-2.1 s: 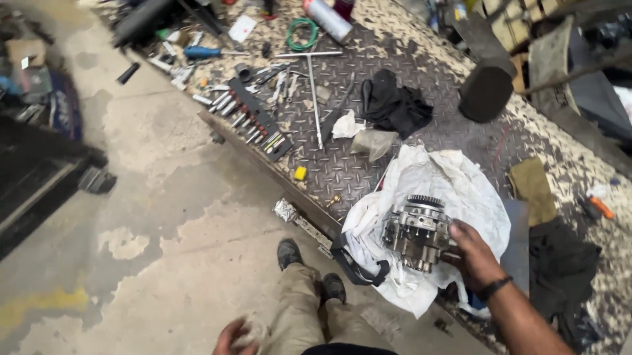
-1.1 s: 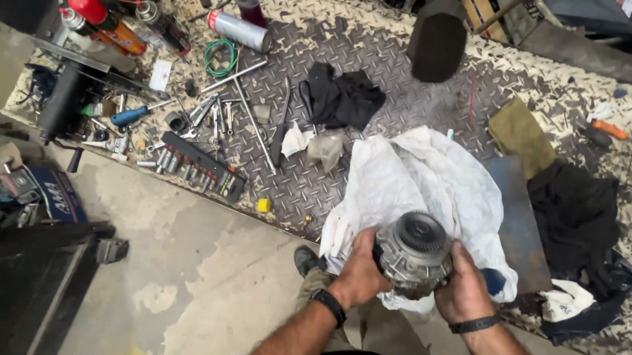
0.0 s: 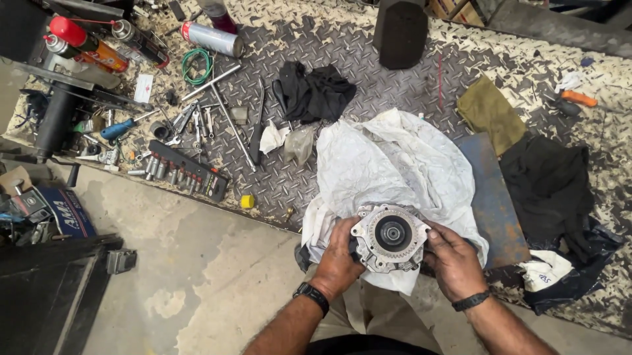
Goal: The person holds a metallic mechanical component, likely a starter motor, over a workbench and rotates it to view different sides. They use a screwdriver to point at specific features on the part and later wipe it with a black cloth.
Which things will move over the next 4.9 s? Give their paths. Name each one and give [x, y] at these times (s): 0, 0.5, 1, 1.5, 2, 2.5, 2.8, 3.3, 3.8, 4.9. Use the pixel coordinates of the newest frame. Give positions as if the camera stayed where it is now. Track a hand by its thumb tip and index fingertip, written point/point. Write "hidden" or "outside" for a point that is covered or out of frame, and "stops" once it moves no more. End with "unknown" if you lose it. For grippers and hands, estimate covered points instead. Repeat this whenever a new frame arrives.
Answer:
metal pump with gear: [390, 238] [390, 239] [391, 239] [391, 239] [391, 239] [389, 241] [366, 239] [366, 227] [370, 218] [351, 206]
left hand: [356, 266]/[359, 217] [372, 276]/[353, 221] [377, 275]/[351, 224] [378, 281]/[352, 225] [378, 281]/[352, 225] [373, 280]/[346, 220] [374, 268]/[338, 215] [373, 238]/[348, 192] [360, 218]/[348, 183] [349, 190]/[338, 172]
right hand: [431, 233]/[424, 220] [429, 233]/[423, 227] [426, 227]/[423, 229] [428, 230]/[423, 232] [430, 231]/[426, 230] [425, 236]/[419, 229] [392, 256]/[388, 243] [396, 249]/[392, 222] [397, 251]/[404, 230] [381, 213]/[384, 216]

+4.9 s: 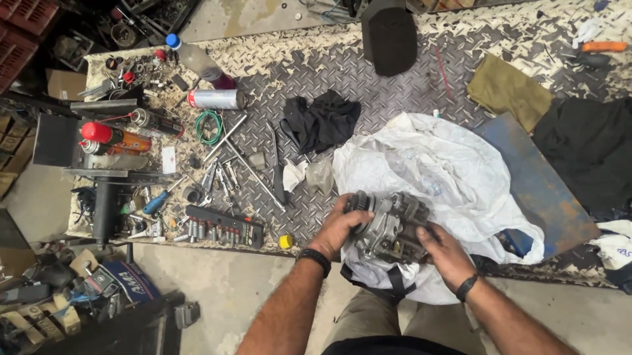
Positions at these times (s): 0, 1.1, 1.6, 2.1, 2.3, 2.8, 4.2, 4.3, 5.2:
metal pump with gear: [389, 227] [426, 262] [427, 254] [423, 237] [421, 235] [441, 225] [464, 242] [465, 242] [462, 233]
left hand: [383, 217]/[367, 197] [395, 227]/[407, 257] [394, 217]/[399, 255] [392, 220]/[386, 226] [402, 238]/[390, 226] [436, 261]/[413, 214] [467, 297]/[434, 215] [470, 295]/[434, 215] [470, 277]/[436, 211]
right hand: [421, 226]/[425, 226] [463, 243]/[453, 248] [467, 222]/[464, 256] [427, 250]/[429, 202] [423, 254]/[416, 205] [469, 239]/[452, 192] [488, 273]/[466, 204] [490, 271]/[466, 202] [501, 237]/[501, 230]

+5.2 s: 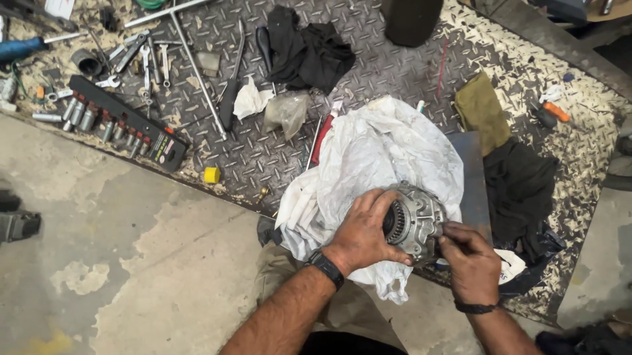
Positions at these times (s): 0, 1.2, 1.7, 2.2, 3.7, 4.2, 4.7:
metal pump with gear: [413, 224] [395, 230] [403, 228] [401, 248] [389, 233] [394, 225] [399, 226]
left hand: [410, 267]/[399, 195] [369, 261]/[374, 200] [388, 264]/[378, 198] [373, 281]/[379, 220] [344, 235]/[365, 192] [366, 239]/[372, 194] [369, 239]/[376, 200]
right hand: [442, 238]/[445, 232] [415, 240]/[409, 238] [435, 237]/[428, 227] [432, 274]/[425, 265] [414, 241]/[415, 226] [430, 230]/[424, 222] [437, 222]/[424, 221]

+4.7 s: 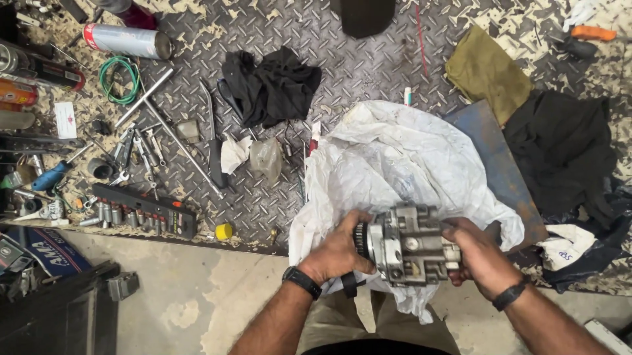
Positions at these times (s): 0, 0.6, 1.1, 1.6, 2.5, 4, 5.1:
metal pump with gear: [405, 246] [400, 255] [389, 249] [397, 255] [394, 258] [396, 248] [401, 273]
left hand: [371, 272]/[373, 224] [375, 291]/[364, 230] [360, 267]/[359, 228] [378, 292]/[360, 228] [371, 298]/[359, 242] [376, 289]/[366, 226] [398, 310]/[381, 265]
right hand: [447, 231]/[436, 229] [452, 264]/[440, 229] [435, 270]/[427, 237] [439, 266]/[439, 230] [421, 257]/[426, 216] [436, 257]/[440, 220] [414, 314]/[433, 251]

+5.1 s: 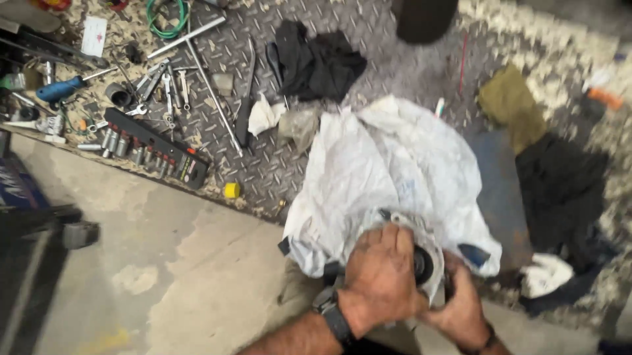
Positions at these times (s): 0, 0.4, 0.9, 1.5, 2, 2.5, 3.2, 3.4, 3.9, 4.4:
metal pump with gear: [413, 262] [398, 254] [400, 255] [399, 252] [435, 227] [431, 227] [426, 232] [428, 230] [433, 233] [439, 231]
left hand: [414, 290]/[406, 245] [360, 288]/[373, 204] [357, 273]/[398, 203] [353, 263]/[394, 202] [403, 266]/[406, 193] [401, 269]/[405, 192] [400, 271]/[402, 195] [409, 270]/[396, 199] [427, 283]/[406, 207] [414, 267]/[410, 204]
right hand: [411, 306]/[439, 252] [405, 295]/[429, 246] [398, 296]/[432, 228] [406, 290]/[424, 226] [455, 262]/[445, 231] [451, 266]/[442, 230] [442, 225]/[461, 190] [436, 217]/[459, 188] [430, 225]/[458, 188] [429, 230]/[444, 189]

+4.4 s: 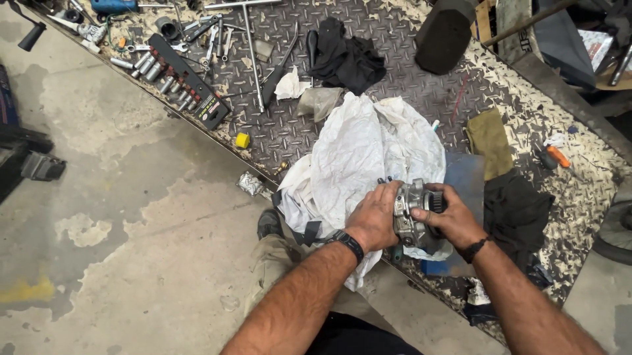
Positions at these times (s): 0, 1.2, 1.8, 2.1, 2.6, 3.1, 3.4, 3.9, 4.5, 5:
metal pump with gear: [417, 214] [417, 215] [399, 221] [384, 228] [391, 235] [391, 238] [386, 227] [385, 232] [392, 229] [399, 232]
left hand: [390, 238]/[399, 184] [398, 242]/[400, 185] [383, 256]/[384, 193] [358, 245]/[379, 186] [359, 255]/[405, 200] [359, 255]/[403, 202] [359, 252]/[393, 187] [364, 262]/[384, 219] [389, 235]/[395, 211] [394, 199]/[386, 205]
right hand: [409, 211]/[427, 186] [410, 210]/[427, 191] [393, 236]/[419, 198] [379, 254]/[405, 215] [381, 257]/[404, 217] [381, 262]/[402, 222] [377, 261]/[399, 215] [370, 261]/[399, 230] [369, 265]/[399, 229] [385, 272]/[428, 231]

